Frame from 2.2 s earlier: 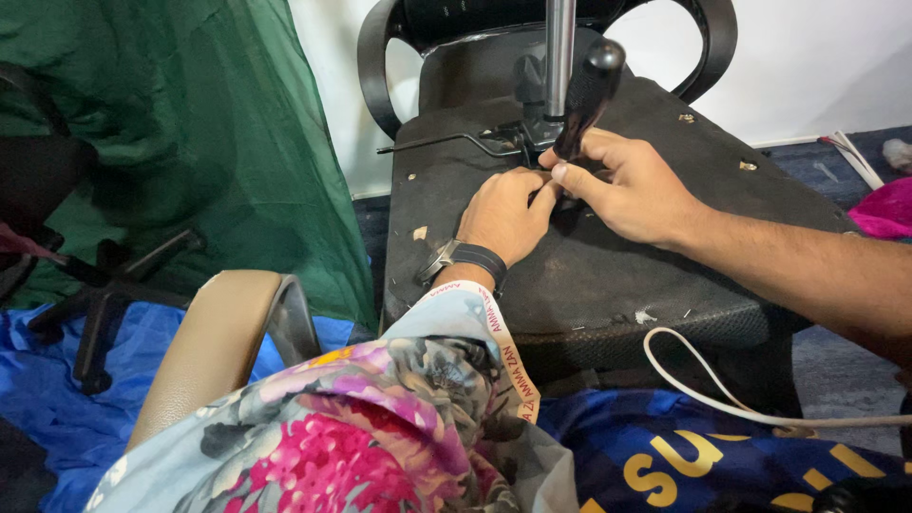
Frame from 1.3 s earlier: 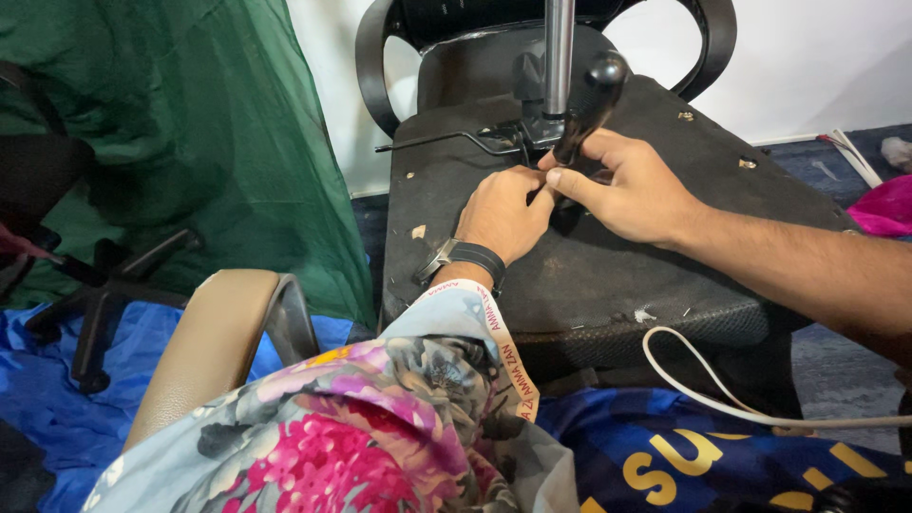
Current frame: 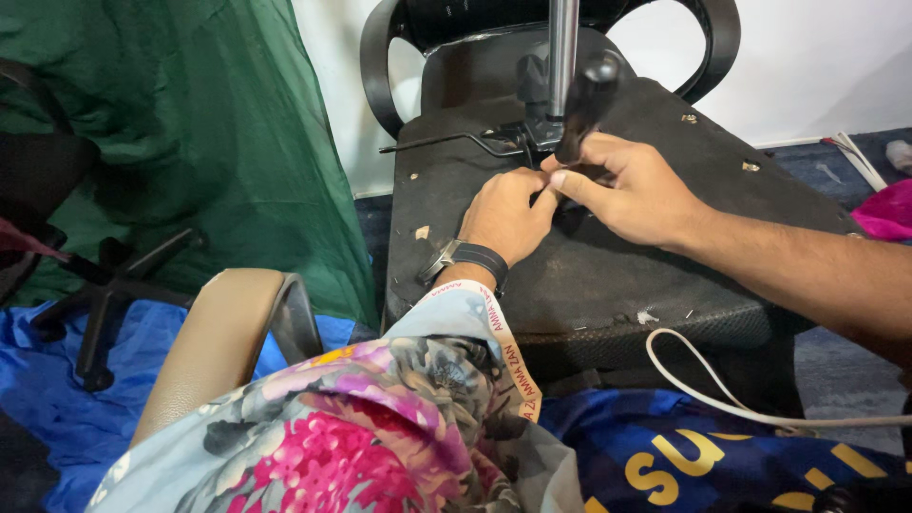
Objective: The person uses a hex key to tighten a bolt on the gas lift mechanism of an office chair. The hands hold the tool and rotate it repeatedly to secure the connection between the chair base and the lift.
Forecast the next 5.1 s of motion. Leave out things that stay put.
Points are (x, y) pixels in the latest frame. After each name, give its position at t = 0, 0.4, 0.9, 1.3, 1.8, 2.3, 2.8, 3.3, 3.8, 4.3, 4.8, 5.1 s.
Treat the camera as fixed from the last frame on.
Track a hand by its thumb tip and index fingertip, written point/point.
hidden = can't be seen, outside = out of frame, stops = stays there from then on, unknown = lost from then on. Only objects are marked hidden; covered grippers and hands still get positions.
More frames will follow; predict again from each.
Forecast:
black-handled screwdriver: (581, 117) (572, 117) (572, 118) (566, 119) (565, 121) (571, 121) (575, 112) (581, 126) (587, 117) (549, 120) (561, 111) (563, 112)
right hand: (558, 178)/(549, 169) (558, 179)/(551, 172) (555, 175)/(544, 172) (557, 180)/(548, 173) (553, 180)/(548, 174) (554, 178)/(543, 173) (555, 175)/(560, 182) (559, 181)/(569, 183) (560, 180)/(556, 170) (552, 178)/(542, 173) (554, 175)/(545, 171) (556, 176)/(558, 171)

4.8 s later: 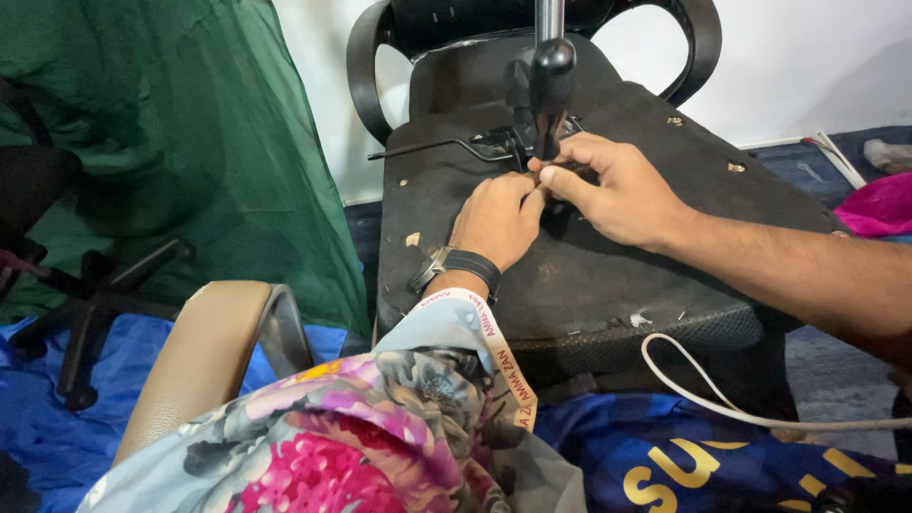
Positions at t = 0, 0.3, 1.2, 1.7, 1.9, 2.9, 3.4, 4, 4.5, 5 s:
black-handled screwdriver: (549, 114) (550, 116) (545, 123) (569, 118) (572, 121) (552, 114) (567, 123) (539, 113) (534, 122) (560, 114)
right hand: (543, 178)/(534, 174) (545, 179)/(547, 174) (540, 180)/(535, 179) (547, 174)/(545, 176) (544, 181)/(545, 175) (549, 178)/(548, 179) (543, 178)/(555, 187) (542, 172)/(529, 174) (545, 175)/(534, 174) (544, 174)/(538, 163)

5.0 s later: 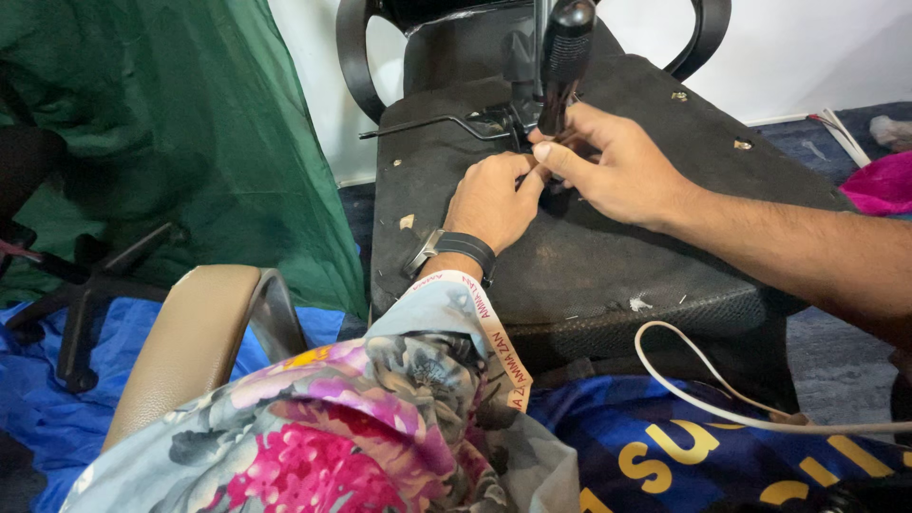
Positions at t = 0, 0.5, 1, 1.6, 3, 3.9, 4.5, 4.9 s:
black-handled screwdriver: (559, 88) (580, 97) (549, 88) (535, 96) (562, 92) (563, 95) (559, 99) (553, 94)
right hand: (542, 153)/(536, 141) (545, 157)/(536, 153) (542, 154)/(530, 157) (542, 161)/(544, 160) (545, 159)/(562, 164) (542, 158)/(551, 157) (541, 164)/(530, 152) (538, 155)/(528, 152)

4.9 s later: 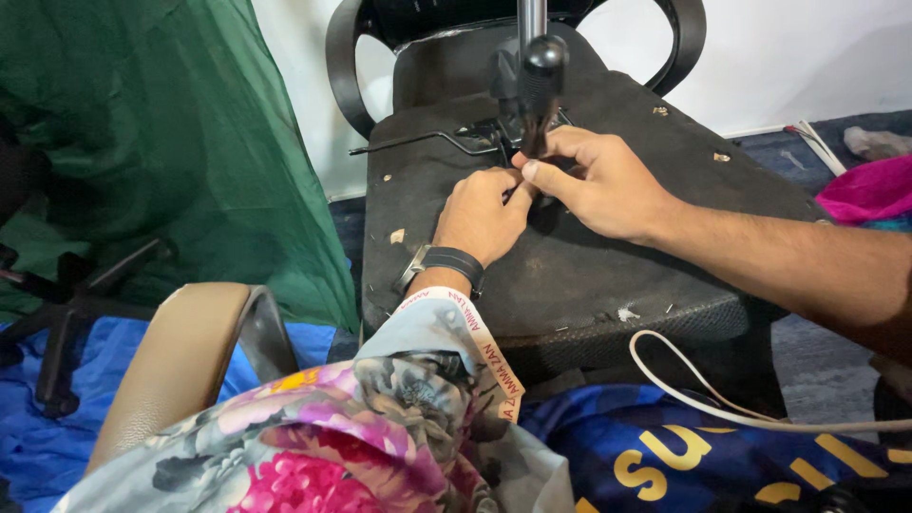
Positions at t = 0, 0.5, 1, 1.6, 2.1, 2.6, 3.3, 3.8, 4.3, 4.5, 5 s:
black-handled screwdriver: (537, 111) (552, 137) (561, 121) (573, 121) (555, 117) (570, 117) (551, 103) (563, 129) (539, 119) (530, 127) (533, 127)
left hand: (534, 182)/(523, 190) (531, 189)/(523, 190) (530, 187)/(525, 178) (531, 185)/(532, 180) (530, 186)/(527, 177) (531, 185)/(526, 178) (527, 180)/(529, 175) (530, 189)/(521, 172) (525, 188)/(521, 182) stops
right hand: (524, 170)/(515, 167) (533, 187)/(520, 173) (530, 180)/(522, 169) (533, 177)/(532, 175) (532, 175)/(534, 169) (530, 173)/(522, 166) (537, 170)/(524, 151) (528, 183)/(521, 174) (527, 178)/(518, 178) (525, 181)/(530, 189) (522, 180)/(516, 177)

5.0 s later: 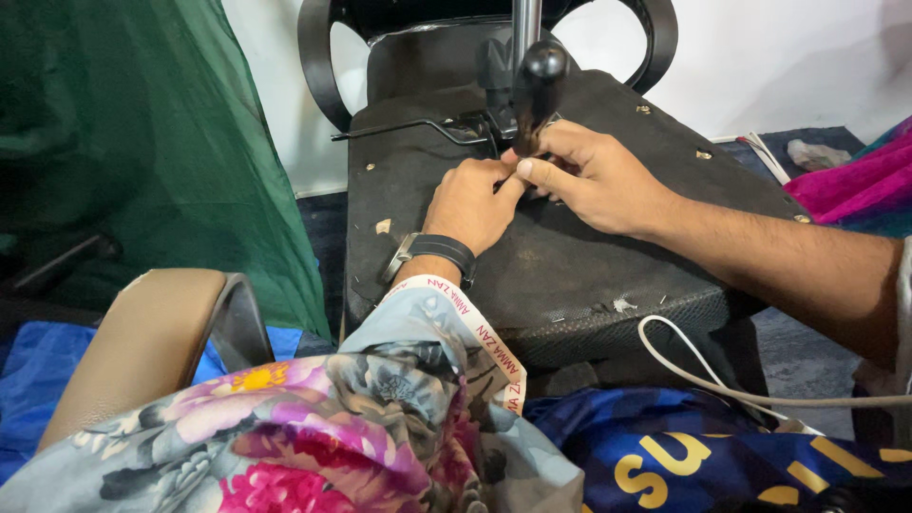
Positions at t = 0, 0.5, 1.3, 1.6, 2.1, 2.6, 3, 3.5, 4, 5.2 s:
black-handled screwdriver: (533, 114) (539, 111) (555, 103) (551, 92) (553, 102) (581, 97) (584, 100) (547, 92) (572, 91) (553, 93)
right hand: (523, 167)/(514, 165) (525, 173)/(513, 157) (526, 168)/(516, 157) (522, 160)/(520, 159) (527, 166)/(527, 166) (528, 161)/(529, 156) (529, 162)/(529, 162) (528, 161)/(526, 158) (530, 160)/(526, 150) (520, 162)/(507, 151)

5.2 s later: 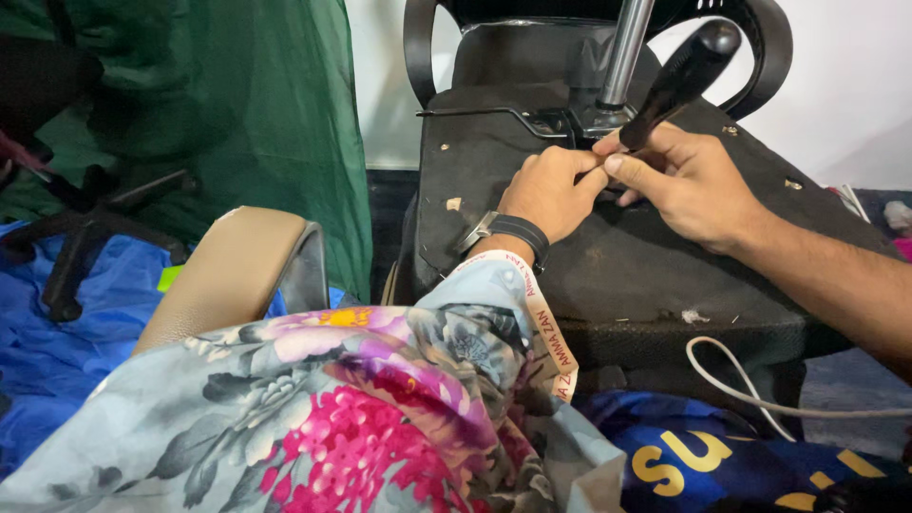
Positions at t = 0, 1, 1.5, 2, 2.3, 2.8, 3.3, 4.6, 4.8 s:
black-handled screwdriver: (661, 100) (674, 96) (676, 98) (676, 104) (671, 101) (681, 101) (676, 97) (670, 99) (662, 111)
right hand: (612, 163)/(599, 150) (613, 164)/(603, 146) (616, 157)/(612, 149) (612, 164)/(613, 162) (614, 160)/(617, 158) (615, 160)/(616, 157) (617, 159)/(613, 156) (615, 163)/(613, 160) (616, 162)/(609, 147)

